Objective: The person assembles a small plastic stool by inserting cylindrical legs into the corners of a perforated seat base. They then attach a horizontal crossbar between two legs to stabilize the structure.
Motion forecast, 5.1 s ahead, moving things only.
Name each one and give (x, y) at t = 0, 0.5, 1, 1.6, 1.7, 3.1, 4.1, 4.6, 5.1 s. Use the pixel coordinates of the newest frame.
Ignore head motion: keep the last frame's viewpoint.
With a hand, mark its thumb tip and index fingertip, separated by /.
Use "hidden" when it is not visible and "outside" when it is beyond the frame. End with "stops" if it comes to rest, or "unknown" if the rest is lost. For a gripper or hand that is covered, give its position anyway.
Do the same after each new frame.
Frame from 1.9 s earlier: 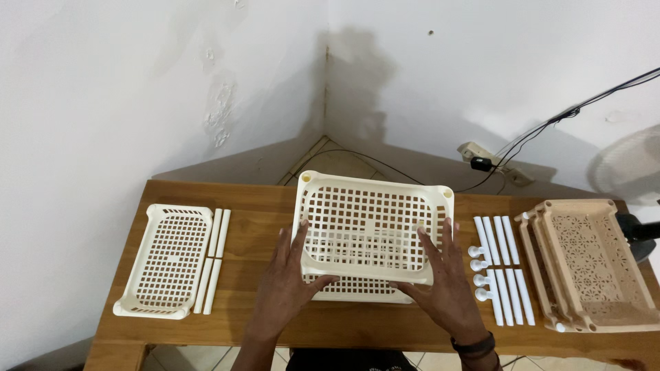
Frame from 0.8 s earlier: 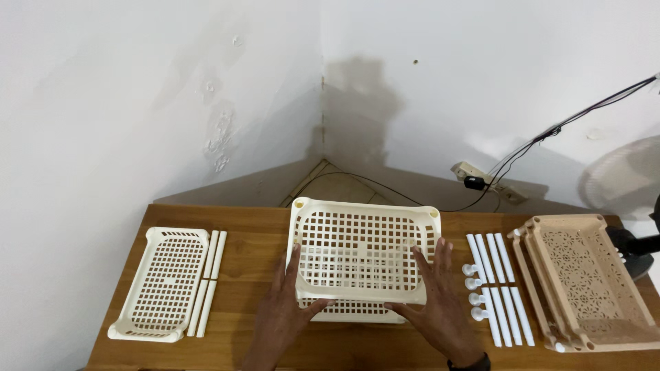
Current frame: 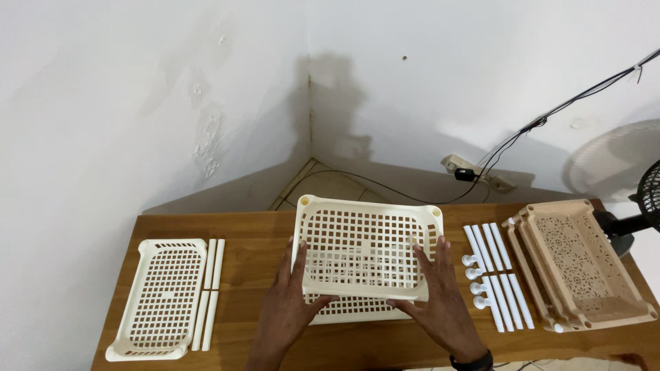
cream perforated plastic tray: (366, 247) (367, 249) (375, 251) (376, 250) (377, 250) (374, 265) (366, 261) (351, 272) (313, 276)
left hand: (336, 299)/(300, 240) (340, 301)/(297, 240) (349, 305)/(307, 244) (349, 307)/(301, 247) (350, 306)/(302, 247) (317, 275)/(292, 236) (333, 274)/(326, 246) (314, 285)/(301, 249) (280, 283)/(257, 238)
right hand: (390, 301)/(414, 238) (396, 303)/(414, 238) (409, 305)/(421, 241) (433, 295)/(438, 249) (434, 293)/(439, 249) (406, 247)/(402, 225) (405, 261)/(410, 227) (392, 276)/(391, 240) (355, 279)/(359, 246)

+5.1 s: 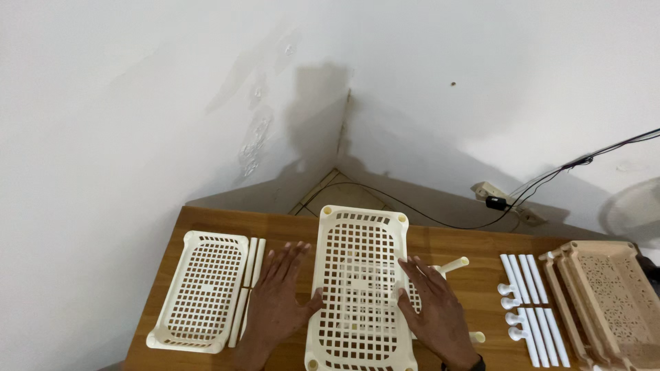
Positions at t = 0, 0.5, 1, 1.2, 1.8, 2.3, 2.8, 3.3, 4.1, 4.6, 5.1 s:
cream perforated plastic tray: (359, 285) (324, 285) (309, 282) (304, 296) (276, 291) (216, 283) (203, 279) (212, 273) (218, 271) stops
left hand: (326, 289)/(305, 242) (295, 290)/(290, 246) (282, 287)/(279, 248) (278, 298)/(271, 257) (250, 293)/(245, 261) (200, 288)/(198, 255) (191, 285)/(190, 258) (196, 280)/(195, 255) (201, 277)/(200, 255) (203, 273)/(200, 264) (202, 272)/(199, 270)
right hand: (400, 294)/(405, 261) (372, 295)/(380, 261) (360, 293)/(366, 258) (354, 295)/(359, 260) (328, 294)/(333, 262) (275, 287)/(280, 259) (259, 283)/(262, 266) (262, 278)/(266, 263) (260, 277)/(266, 262) stops

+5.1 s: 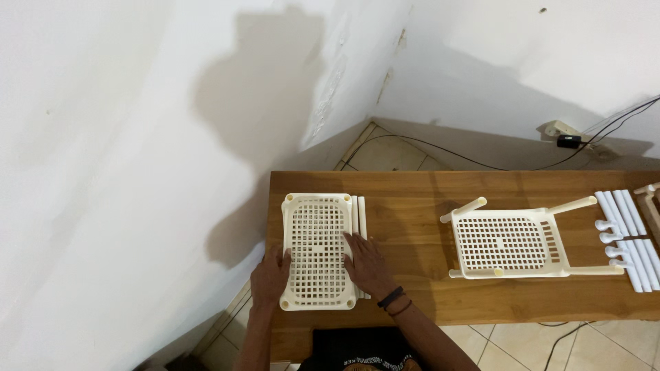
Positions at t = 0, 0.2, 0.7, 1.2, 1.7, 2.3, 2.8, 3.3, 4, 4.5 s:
cream perforated plastic tray: (319, 249) (318, 250) (318, 250) (318, 248) (317, 248) (313, 272) stops
left hand: (289, 253)/(281, 251) (289, 251)/(282, 250) (290, 252)/(285, 254) (290, 251)/(285, 255) (286, 248)/(274, 241) (296, 245)/(278, 220) (311, 247)/(292, 220) (371, 262)/(355, 229) (538, 304)/(517, 268) (556, 293)/(544, 259)
right hand: (345, 256)/(348, 233) (346, 257)/(348, 233) (348, 255)/(347, 230) (345, 253)/(347, 230) (343, 253)/(351, 229) (342, 254)/(357, 220) (352, 249)/(371, 211) (419, 257)/(443, 221) (563, 293)/(580, 259) (591, 279)/(600, 247)

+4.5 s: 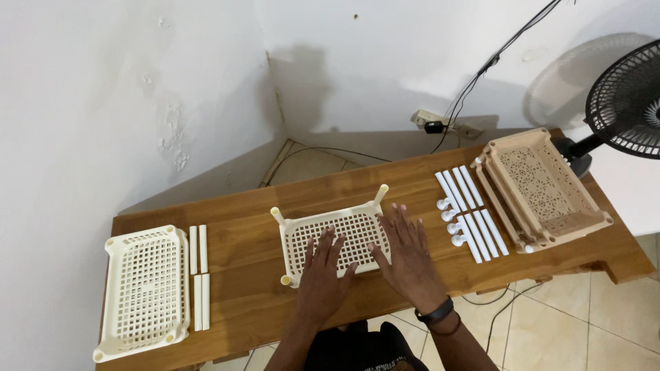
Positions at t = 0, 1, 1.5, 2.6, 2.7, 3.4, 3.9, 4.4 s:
cream cylindrical plastic leg: (410, 245) (410, 245) (410, 245) (405, 260) stops
left hand: (354, 266)/(340, 236) (384, 287)/(362, 243) (414, 284)/(390, 243) (403, 268)/(403, 239) (404, 266)/(402, 237) unknown
right hand: (372, 246)/(383, 214) (385, 248)/(397, 218) (408, 250)/(410, 225) (405, 243)/(412, 264) (402, 246)/(410, 265) (410, 254)/(401, 265) (401, 251)/(406, 269) (396, 250)/(408, 266)

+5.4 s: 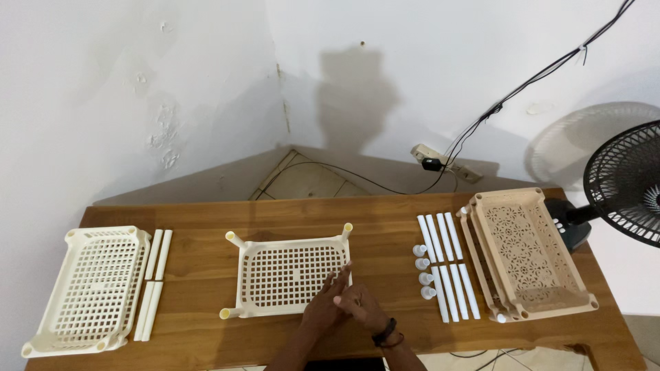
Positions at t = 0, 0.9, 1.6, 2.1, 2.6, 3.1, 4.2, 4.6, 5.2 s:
cream cylindrical plastic leg: (349, 303) (352, 302) (351, 293) (353, 285) (348, 295) (347, 288) (343, 281) (343, 293) (339, 290)
right hand: (338, 299)/(356, 313) (352, 286)/(356, 309) (356, 279)/(350, 300) (353, 283)/(364, 296) (356, 280)/(347, 297) (346, 281)/(361, 296) (338, 275)/(339, 289) (339, 292)/(353, 282) (354, 301)/(353, 294)

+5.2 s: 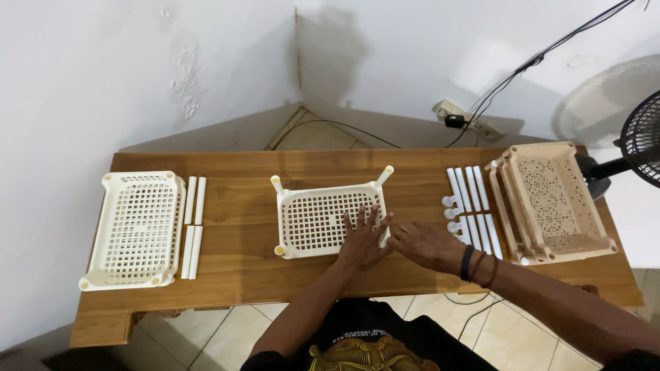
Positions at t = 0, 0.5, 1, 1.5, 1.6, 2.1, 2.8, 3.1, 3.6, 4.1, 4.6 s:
cream cylindrical plastic leg: (388, 239) (390, 238) (391, 240) (395, 246) (393, 248) (392, 247) (398, 248) (395, 248) (397, 246) (394, 248) (390, 249)

